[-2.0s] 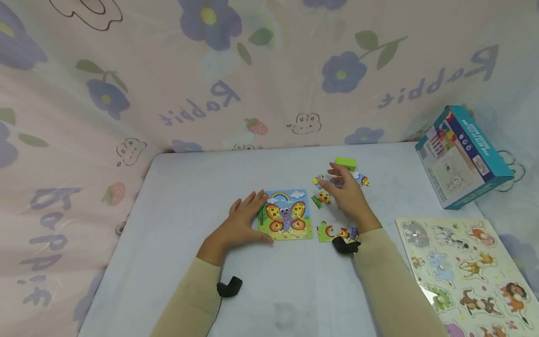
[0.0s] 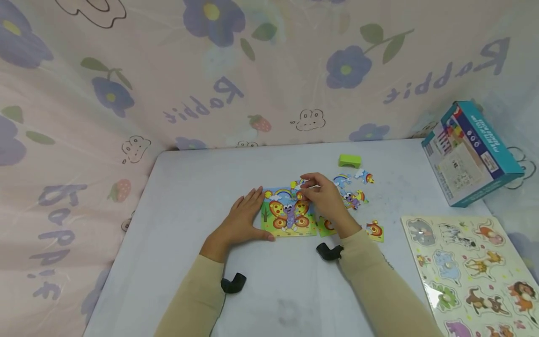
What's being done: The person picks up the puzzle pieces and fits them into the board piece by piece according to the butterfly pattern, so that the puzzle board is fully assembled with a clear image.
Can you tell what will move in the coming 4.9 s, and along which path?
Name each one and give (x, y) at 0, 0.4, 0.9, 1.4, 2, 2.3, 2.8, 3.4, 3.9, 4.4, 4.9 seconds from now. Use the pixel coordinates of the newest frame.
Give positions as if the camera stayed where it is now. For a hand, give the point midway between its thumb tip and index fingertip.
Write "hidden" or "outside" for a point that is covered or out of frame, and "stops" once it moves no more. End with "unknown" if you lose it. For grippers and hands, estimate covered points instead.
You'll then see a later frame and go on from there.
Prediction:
sun puzzle piece: (298, 185) (274, 196) stops
right hand: (304, 184) (289, 195) (285, 217) (273, 216) (280, 196) (305, 177) (341, 163) (351, 166) (348, 177) (343, 181) (342, 175)

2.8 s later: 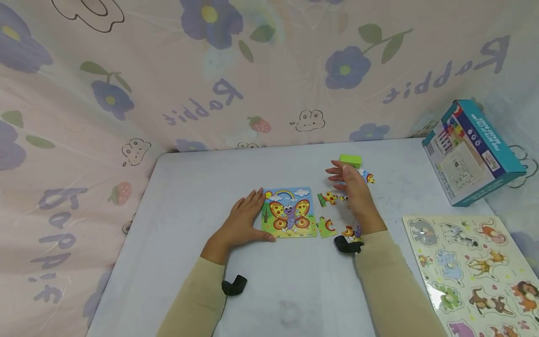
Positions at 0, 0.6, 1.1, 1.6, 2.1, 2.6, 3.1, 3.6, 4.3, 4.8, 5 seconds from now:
rainbow puzzle piece: (341, 181) (341, 181) (342, 181) (337, 184) (335, 182) (322, 177) (303, 185) (286, 194) stops
right hand: (341, 164) (351, 166) (348, 178) (343, 182) (342, 175) (333, 173) (315, 180) (298, 192) (296, 193) (283, 208) (283, 210)

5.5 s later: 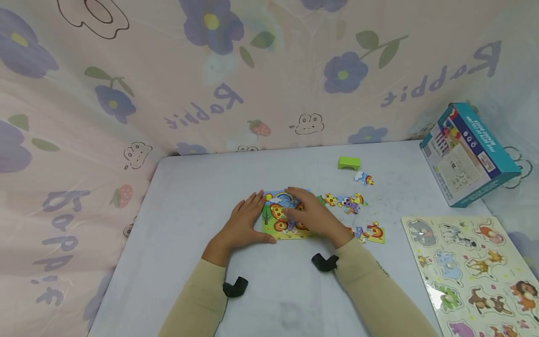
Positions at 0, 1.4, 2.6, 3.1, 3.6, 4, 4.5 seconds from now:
cloud and wingtip puzzle piece: (364, 178) (364, 178) (359, 181) (362, 176) (352, 180) (336, 181) (318, 188)
right hand: (287, 200) (385, 153) (366, 182) (366, 174) (359, 172) (343, 176) (324, 183)

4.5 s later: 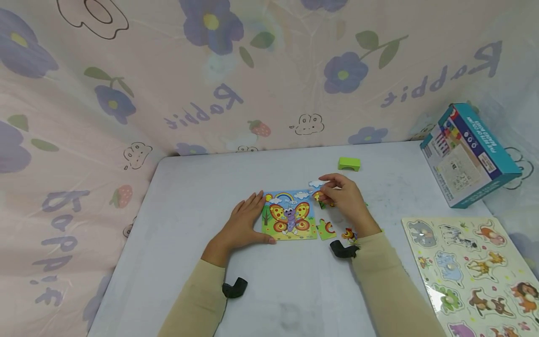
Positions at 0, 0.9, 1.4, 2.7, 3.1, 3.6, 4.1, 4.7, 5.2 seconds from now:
cloud and wingtip puzzle piece: (318, 189) (303, 198) stops
right hand: (324, 183) (309, 194) (307, 194) (336, 184) (328, 200) (324, 206) (324, 205) (324, 198) (321, 191)

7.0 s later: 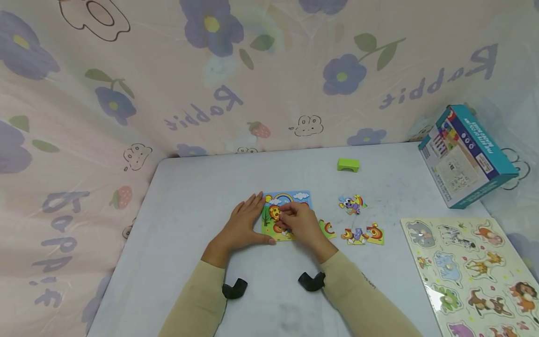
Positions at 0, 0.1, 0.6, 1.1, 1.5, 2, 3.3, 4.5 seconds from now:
butterfly face puzzle piece: (346, 203) (346, 203) (346, 203) (346, 203) (346, 203) hidden (346, 202) (329, 199)
right hand: (281, 215) (281, 215) (282, 214) (283, 214) (286, 204) (321, 183) (349, 199) (334, 192)

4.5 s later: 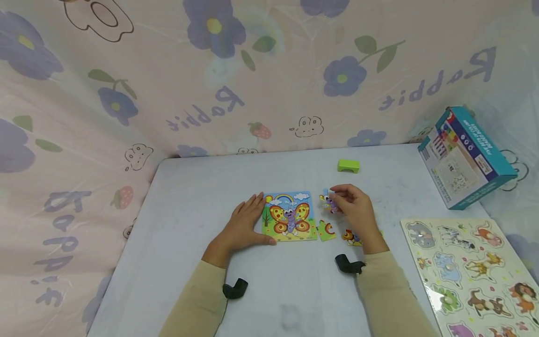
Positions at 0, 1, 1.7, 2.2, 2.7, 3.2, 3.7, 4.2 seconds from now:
butterfly face puzzle piece: (329, 199) (289, 210) (288, 215) stops
right hand: (335, 193) (294, 210) (294, 210) (313, 193) (363, 175) (372, 181) (359, 202) (357, 195)

